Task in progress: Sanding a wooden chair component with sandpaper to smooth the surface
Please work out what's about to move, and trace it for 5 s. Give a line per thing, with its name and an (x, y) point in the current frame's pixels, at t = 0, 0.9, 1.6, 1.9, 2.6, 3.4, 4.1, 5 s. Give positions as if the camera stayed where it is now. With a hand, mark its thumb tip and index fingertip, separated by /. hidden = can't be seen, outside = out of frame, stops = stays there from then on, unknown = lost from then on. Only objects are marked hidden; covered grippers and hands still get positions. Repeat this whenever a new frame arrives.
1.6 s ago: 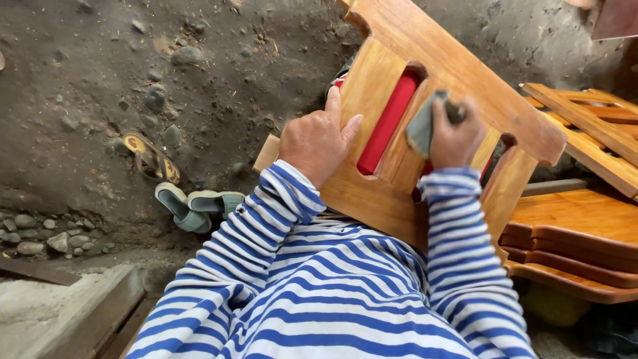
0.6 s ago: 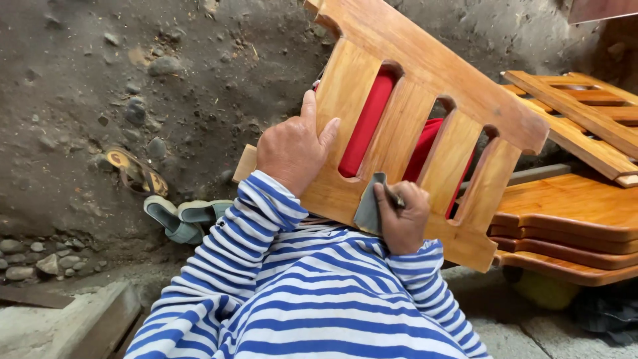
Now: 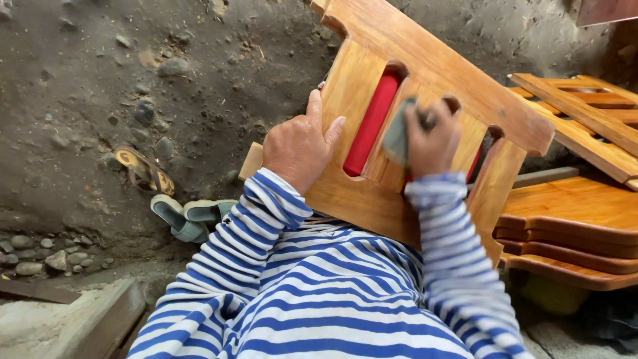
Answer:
slatted wooden chair backrest: (411, 138) (413, 138) (415, 134) (420, 133) (422, 145) (420, 151) (416, 148) (417, 144)
gray folded sandpaper: (402, 133) (361, 196) (398, 171) (407, 154) (425, 109) (416, 103) (373, 183) (382, 169)
right hand: (407, 108)/(423, 123) (360, 179)/(372, 188) (401, 151)/(412, 165) (412, 134)/(424, 151) (419, 110)/(430, 98) (404, 114)/(420, 97) (366, 197)/(365, 182) (385, 183)/(381, 170)

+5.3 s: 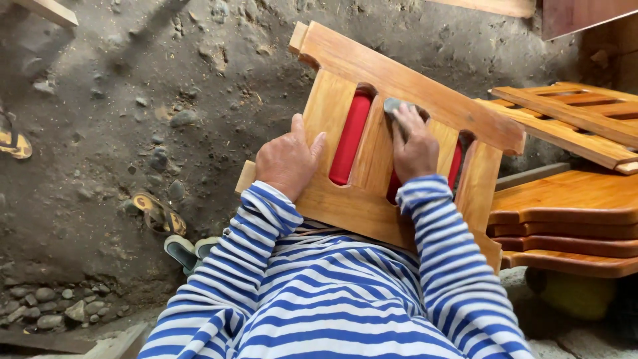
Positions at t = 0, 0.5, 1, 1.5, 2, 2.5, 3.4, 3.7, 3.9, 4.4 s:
slatted wooden chair backrest: (389, 150) (389, 148) (389, 146) (389, 145) (390, 146) (391, 145) (367, 142) (368, 133) (374, 134) (376, 137)
gray folded sandpaper: (396, 112) (443, 196) (436, 128) (416, 214) (427, 143) (421, 161) (450, 209) (450, 162) (463, 123) (450, 211)
left hand: (325, 136)/(295, 117) (325, 136)/(294, 116) (325, 132)/(295, 112) (325, 133)/(297, 114) (327, 133)/(296, 116) (328, 131)/(298, 113) (301, 127)/(271, 108) (296, 123)/(268, 105) (304, 119)/(276, 105) (308, 120)/(282, 105)
right hand: (394, 122)/(394, 111) (435, 212)/(434, 193) (429, 138)/(434, 121) (401, 226)/(404, 210) (414, 151)/(415, 141) (415, 173)/(412, 159) (443, 222)/(443, 204) (439, 174)/(442, 156) (453, 132)/(458, 116) (437, 224)/(440, 207)

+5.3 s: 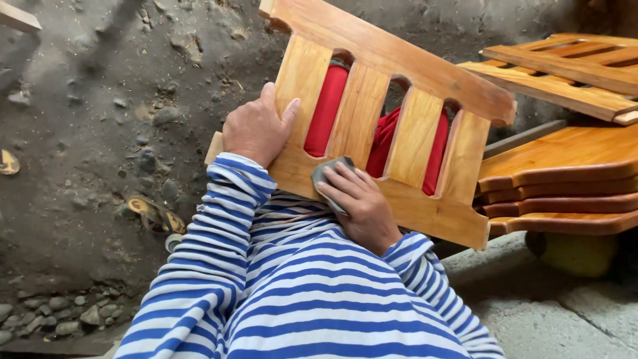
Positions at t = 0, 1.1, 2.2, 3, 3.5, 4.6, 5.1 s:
slatted wooden chair backrest: (371, 122) (371, 140) (363, 128) (357, 125) (360, 123) stops
gray folded sandpaper: (332, 178) (364, 157) (283, 165) (302, 170) (438, 206) (393, 141) (379, 167)
left hand: (298, 103)/(269, 88) (351, 149)/(343, 111) (296, 194)/(304, 163) (313, 207)/(327, 190) (433, 247)/(448, 235) (405, 171)/(417, 155) (392, 200)/(405, 181)
right hand: (324, 202)/(316, 186) (383, 143)/(373, 140) (438, 150)/(473, 143) (496, 138)/(467, 122) (490, 141)/(468, 123) (435, 145)/(476, 126) (437, 143)/(476, 125)

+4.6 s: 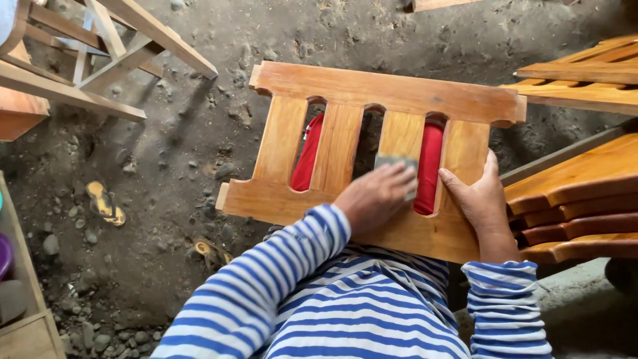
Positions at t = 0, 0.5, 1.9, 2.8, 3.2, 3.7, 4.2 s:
gray folded sandpaper: (397, 170) (383, 195) (327, 172) (325, 175) (375, 64) (362, 63) (350, 66)
left hand: (413, 197)/(423, 181) (400, 226)/(411, 206) (339, 195)/(348, 177) (341, 197)/(346, 181) (371, 66)/(378, 76) (361, 49)/(349, 70) (348, 56)/(340, 73)
right hand: (437, 169)/(484, 146) (438, 167)/(483, 145) (444, 173)/(485, 149) (441, 171)/(478, 145) (447, 175)/(482, 148) (473, 158)/(485, 146) (467, 224)/(477, 203)

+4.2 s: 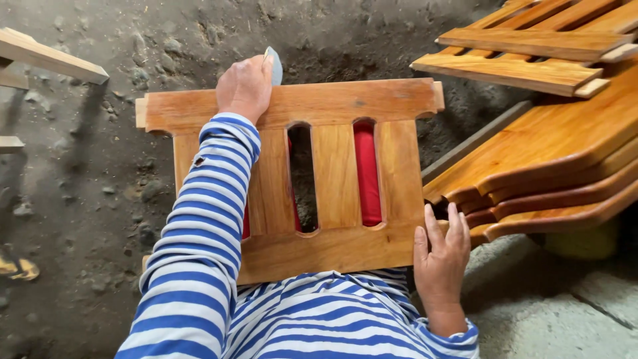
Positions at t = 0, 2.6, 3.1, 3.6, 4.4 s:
slatted wooden chair backrest: (299, 179) (449, 154) (461, 167) (484, 189) (555, 216)
gray folded sandpaper: (273, 67) (225, 67) (111, 111) hidden outside
left hand: (268, 57)/(263, 75) (214, 91)/(240, 97) (13, 105)/(76, 137) unknown

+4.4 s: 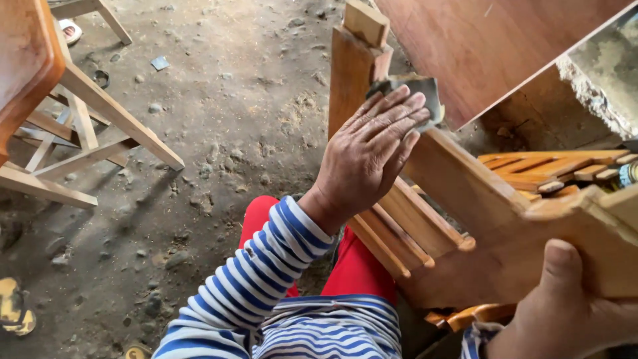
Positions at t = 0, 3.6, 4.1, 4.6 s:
slatted wooden chair backrest: (459, 199) hidden (437, 202) (421, 203)
gray folded sandpaper: (411, 100) hidden hidden (447, 190)
left hand: (415, 135)/(427, 113) (385, 234)/(412, 172) (362, 198)/(369, 143) (459, 205)/(503, 189)

